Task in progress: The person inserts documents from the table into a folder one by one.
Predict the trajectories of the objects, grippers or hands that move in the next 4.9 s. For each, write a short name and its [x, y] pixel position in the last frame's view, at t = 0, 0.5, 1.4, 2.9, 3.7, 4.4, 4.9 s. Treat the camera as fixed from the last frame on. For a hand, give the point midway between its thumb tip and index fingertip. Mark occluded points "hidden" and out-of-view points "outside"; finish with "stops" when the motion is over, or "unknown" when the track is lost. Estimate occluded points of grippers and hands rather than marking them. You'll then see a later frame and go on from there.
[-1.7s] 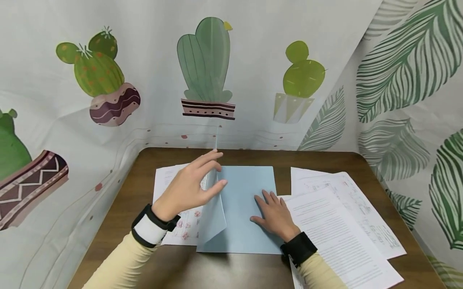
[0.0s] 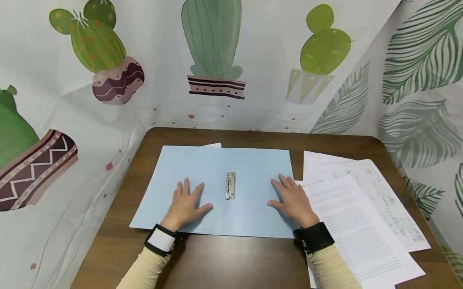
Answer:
left hand: [202, 195] [217, 201] [218, 200] [231, 187] stops

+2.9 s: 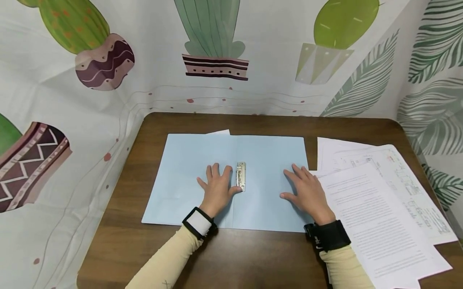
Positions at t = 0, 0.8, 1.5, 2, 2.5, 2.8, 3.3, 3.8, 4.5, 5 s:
left hand: [234, 179] [237, 179] [237, 180] [234, 177] [237, 174] [237, 163] [238, 157] [238, 157] [228, 190] unknown

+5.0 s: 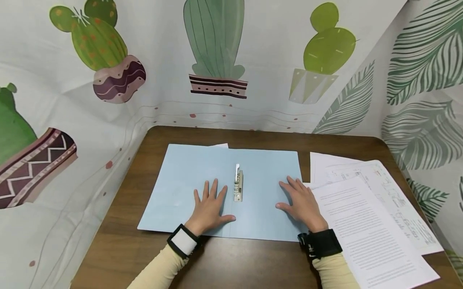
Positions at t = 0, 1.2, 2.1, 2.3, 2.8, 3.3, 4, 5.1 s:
printed text document: [370, 234] [370, 234] [370, 234] [370, 234] [370, 234] [370, 234] [370, 234] [357, 231]
right hand: [276, 194] [281, 189] [338, 192] [348, 196] [360, 201] [360, 204] stops

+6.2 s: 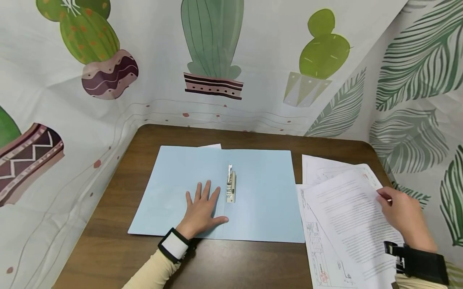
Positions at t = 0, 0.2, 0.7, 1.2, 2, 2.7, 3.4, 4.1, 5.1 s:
printed text document: [356, 226] [362, 218] [368, 202] [364, 196] [311, 182] [278, 187] [271, 188] [264, 188] [264, 192]
right hand: [375, 196] [381, 190] [401, 175] [399, 171] [335, 158] [299, 163] [292, 165] [287, 165] [284, 169]

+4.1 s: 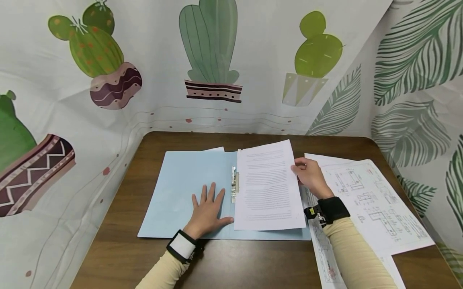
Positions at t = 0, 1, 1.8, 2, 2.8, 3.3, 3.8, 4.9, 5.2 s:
right hand: [289, 164] [287, 168] [288, 172] [288, 171] [284, 175] [284, 175] [296, 171] [380, 185] [388, 189]

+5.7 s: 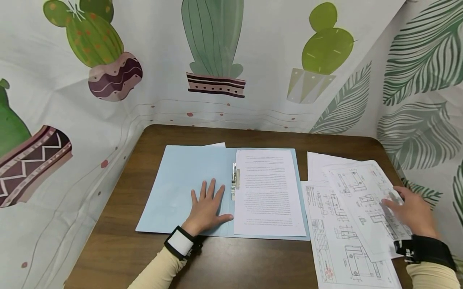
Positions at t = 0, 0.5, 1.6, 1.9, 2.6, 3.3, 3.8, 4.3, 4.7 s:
technical drawing sheet: [371, 209] [371, 209] [370, 210] [371, 209] [371, 209] [371, 209] [376, 208] [394, 196] [402, 188]
right hand: [386, 194] [384, 197] [383, 199] [383, 198] [383, 196] [395, 197] [404, 195] [434, 178] [449, 171]

